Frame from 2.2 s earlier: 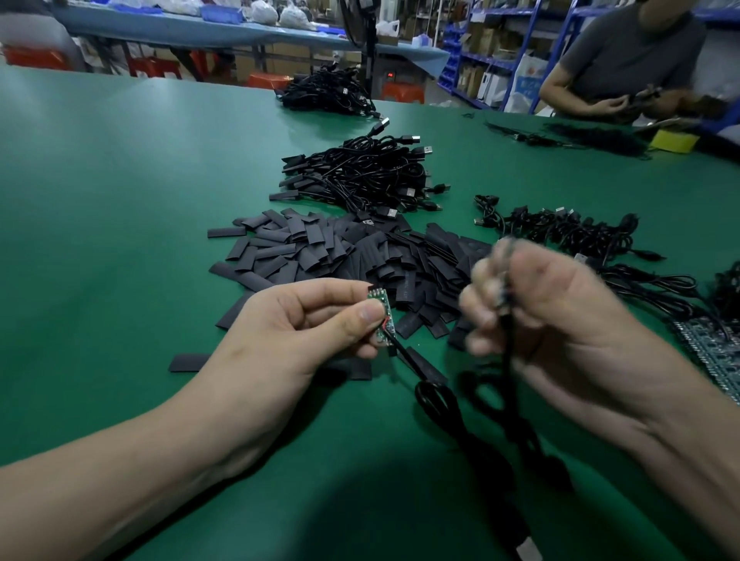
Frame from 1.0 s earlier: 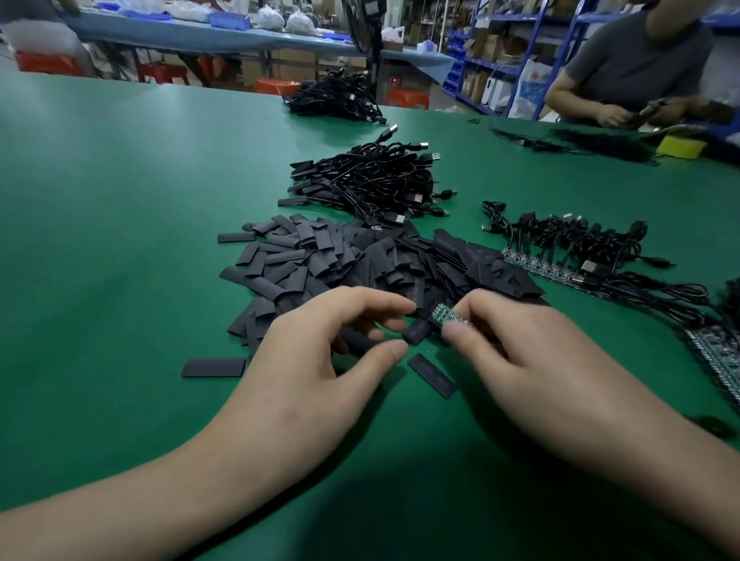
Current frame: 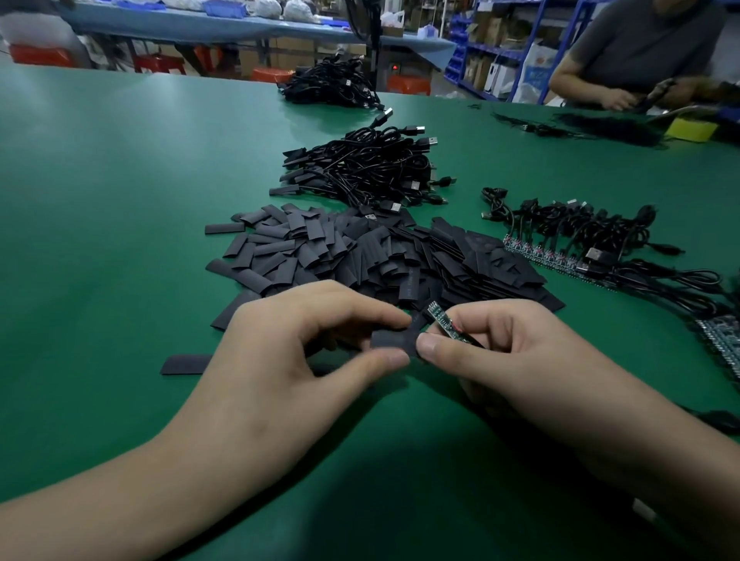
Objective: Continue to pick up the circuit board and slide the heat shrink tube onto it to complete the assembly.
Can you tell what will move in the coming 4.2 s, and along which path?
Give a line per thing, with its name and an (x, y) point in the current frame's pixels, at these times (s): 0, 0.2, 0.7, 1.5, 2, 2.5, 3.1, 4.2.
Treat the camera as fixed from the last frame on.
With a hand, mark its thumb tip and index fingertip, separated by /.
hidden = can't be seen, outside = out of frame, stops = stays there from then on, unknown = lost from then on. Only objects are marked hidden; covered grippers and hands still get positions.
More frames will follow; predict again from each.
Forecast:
black USB cable with small circuit board: (449, 325) (442, 333) (432, 334) (432, 349) (436, 362) (437, 359) (440, 359) (423, 347)
black heat shrink tube: (394, 340) (387, 354) (371, 317) (383, 344) (387, 360) (388, 358) (390, 360) (380, 338)
left hand: (412, 356)/(412, 331) (412, 370)/(415, 337) (386, 339)/(386, 306) (401, 364)/(403, 334) (419, 391)/(410, 336) (413, 379)/(408, 344) (409, 387)/(414, 350) (401, 350)/(404, 328)
right hand: (419, 340)/(429, 374) (404, 345)/(417, 386) (439, 330)/(428, 349) (431, 335)/(423, 354) (440, 348)/(428, 370) (438, 344)/(435, 369) (439, 346)/(432, 369) (429, 346)/(433, 349)

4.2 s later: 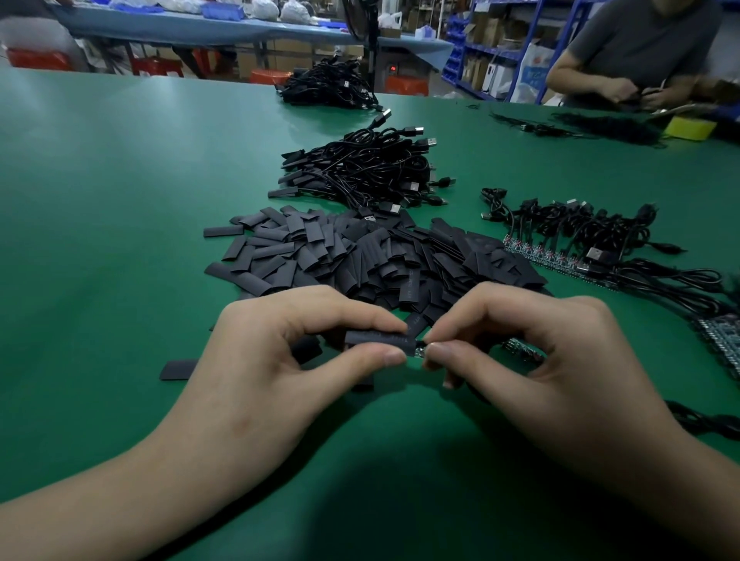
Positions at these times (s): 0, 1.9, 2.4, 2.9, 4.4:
black USB cable with small circuit board: (423, 349) (404, 356) (402, 359) (425, 377) (353, 151)
black heat shrink tube: (380, 341) (380, 312) (383, 313) (390, 299) (306, 143)
left hand: (401, 353)/(404, 331) (402, 354)/(375, 248) unknown
right hand: (429, 349)/(433, 351) (412, 350)/(422, 362) (381, 369)/(389, 366) (396, 344)/(392, 359) (324, 140)/(322, 139)

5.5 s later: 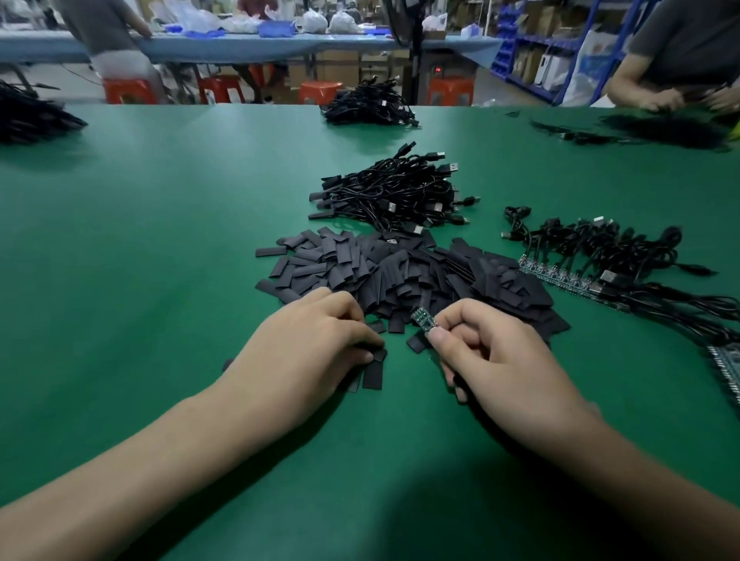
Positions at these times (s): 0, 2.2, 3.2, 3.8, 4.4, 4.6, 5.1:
black USB cable with small circuit board: (428, 324) (405, 375) (418, 394) (414, 376) (401, 379) (397, 381) (403, 389)
black heat shrink tube: hidden (377, 372) (378, 366) (380, 338) (376, 329) (371, 332) (378, 339)
left hand: (377, 350)/(389, 336) (399, 376)/(399, 364) (398, 374)/(404, 353) (401, 354)/(392, 289) (398, 352)/(384, 289) (400, 353)/(385, 290) (391, 363)/(394, 301)
right hand: (430, 330)/(433, 348) (408, 368)/(410, 373) (413, 370)/(414, 371) (413, 362)/(415, 367) (398, 388)/(403, 415) (406, 367)/(403, 364) (404, 372)/(403, 362)

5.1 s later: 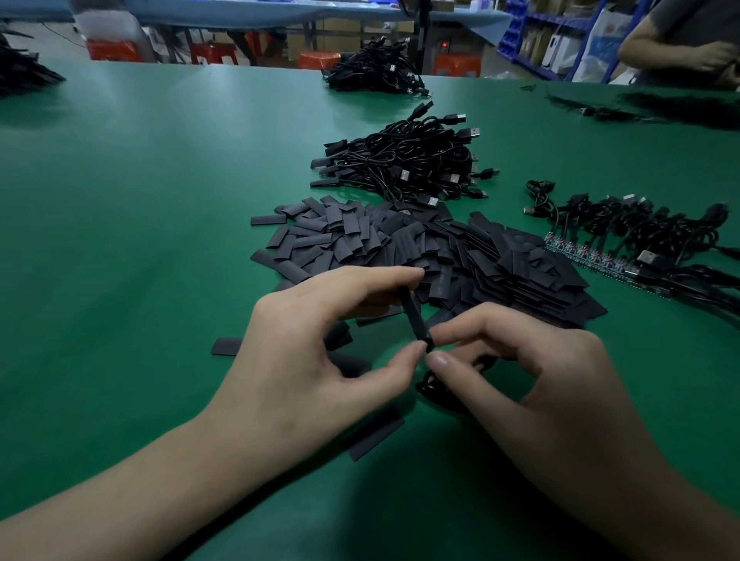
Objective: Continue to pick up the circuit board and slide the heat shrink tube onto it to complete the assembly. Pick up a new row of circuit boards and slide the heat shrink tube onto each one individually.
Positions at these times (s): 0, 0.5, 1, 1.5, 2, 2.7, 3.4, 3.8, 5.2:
black USB cable with small circuit board: (435, 379) (443, 388) (432, 342) (411, 100) (407, 132) hidden hidden hidden hidden
black heat shrink tube: (414, 316) (416, 319) (374, 284) (356, 76) (313, 137) hidden hidden hidden hidden
left hand: (415, 347)/(420, 274) (439, 348)/(427, 275) (418, 313)/(381, 241) (351, 286)/(374, 275) (363, 297)/(380, 286) (376, 319)/(393, 310) (381, 320)/(396, 309) (380, 324)/(393, 312) unknown
right hand: (432, 358)/(430, 347) (435, 353)/(429, 351) (423, 369)/(432, 354) (419, 108)/(404, 98) (437, 133)/(424, 118) (572, 276)/(572, 238) (672, 251)/(677, 247) (587, 271)/(610, 242) unknown

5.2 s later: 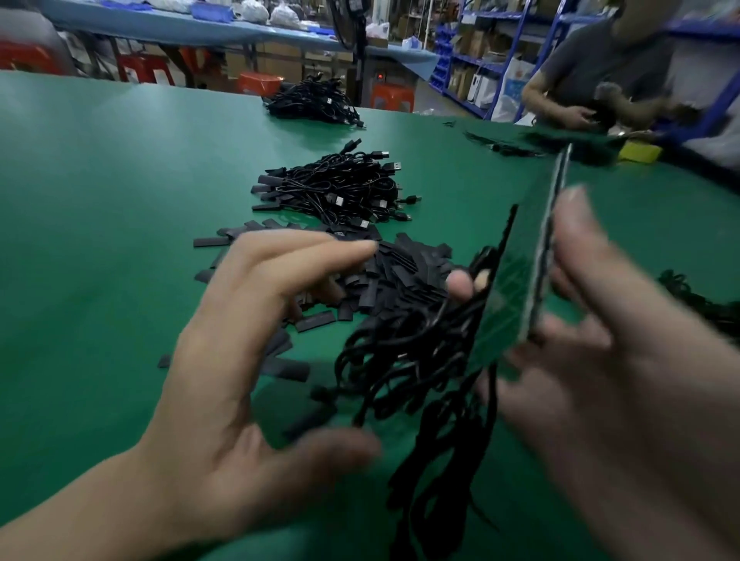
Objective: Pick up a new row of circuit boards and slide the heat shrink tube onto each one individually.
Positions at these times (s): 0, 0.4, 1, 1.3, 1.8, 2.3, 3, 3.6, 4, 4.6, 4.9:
row of circuit boards with black cables: hidden (376, 289) (413, 407) (408, 406) (380, 408) (383, 409) (402, 412) (379, 407) stops
black USB cable with small circuit board: hidden hidden hidden (350, 373) (327, 374) (331, 380) (324, 380) (353, 344) (483, 304) (361, 312) (368, 288)
black heat shrink tube: hidden hidden hidden hidden hidden hidden hidden hidden (311, 350) (317, 347) (313, 327)

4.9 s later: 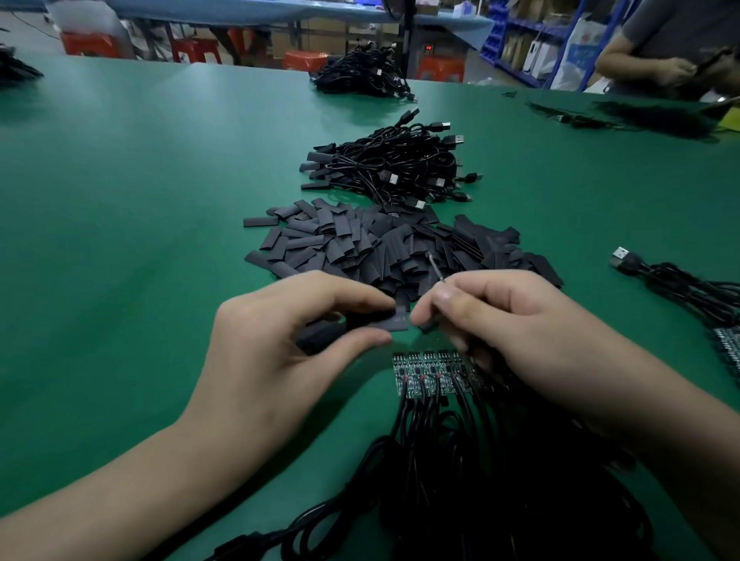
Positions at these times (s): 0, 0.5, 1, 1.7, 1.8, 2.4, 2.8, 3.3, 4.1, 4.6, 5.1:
black USB cable with small circuit board: (439, 278) (423, 315) (419, 330) (421, 335) (422, 334) (427, 337) (425, 344) (426, 346) (426, 351) (429, 347) (432, 353)
black heat shrink tube: (376, 320) (373, 319) (375, 323) (380, 329) (380, 329) (382, 332) (383, 335) (385, 337) (386, 339) (386, 341) (391, 350)
left hand: (390, 334)/(384, 305) (386, 334)/(383, 298) (382, 340)/(386, 306) (380, 345)/(390, 304) (386, 350)/(390, 304) (384, 348)/(398, 304) (391, 351)/(401, 303) (386, 350)/(401, 305) (386, 350)/(402, 306) (387, 354)/(404, 309) (394, 361)/(405, 325)
right hand: (426, 287)/(415, 329) (431, 315)/(452, 359) (424, 330)/(458, 370) (430, 336)/(468, 381) (429, 335)/(468, 383) (434, 340)/(482, 383) (431, 346)/(478, 386) (433, 349)/(479, 388) (430, 351)/(474, 395) (436, 349)/(480, 388) (436, 354)/(485, 392)

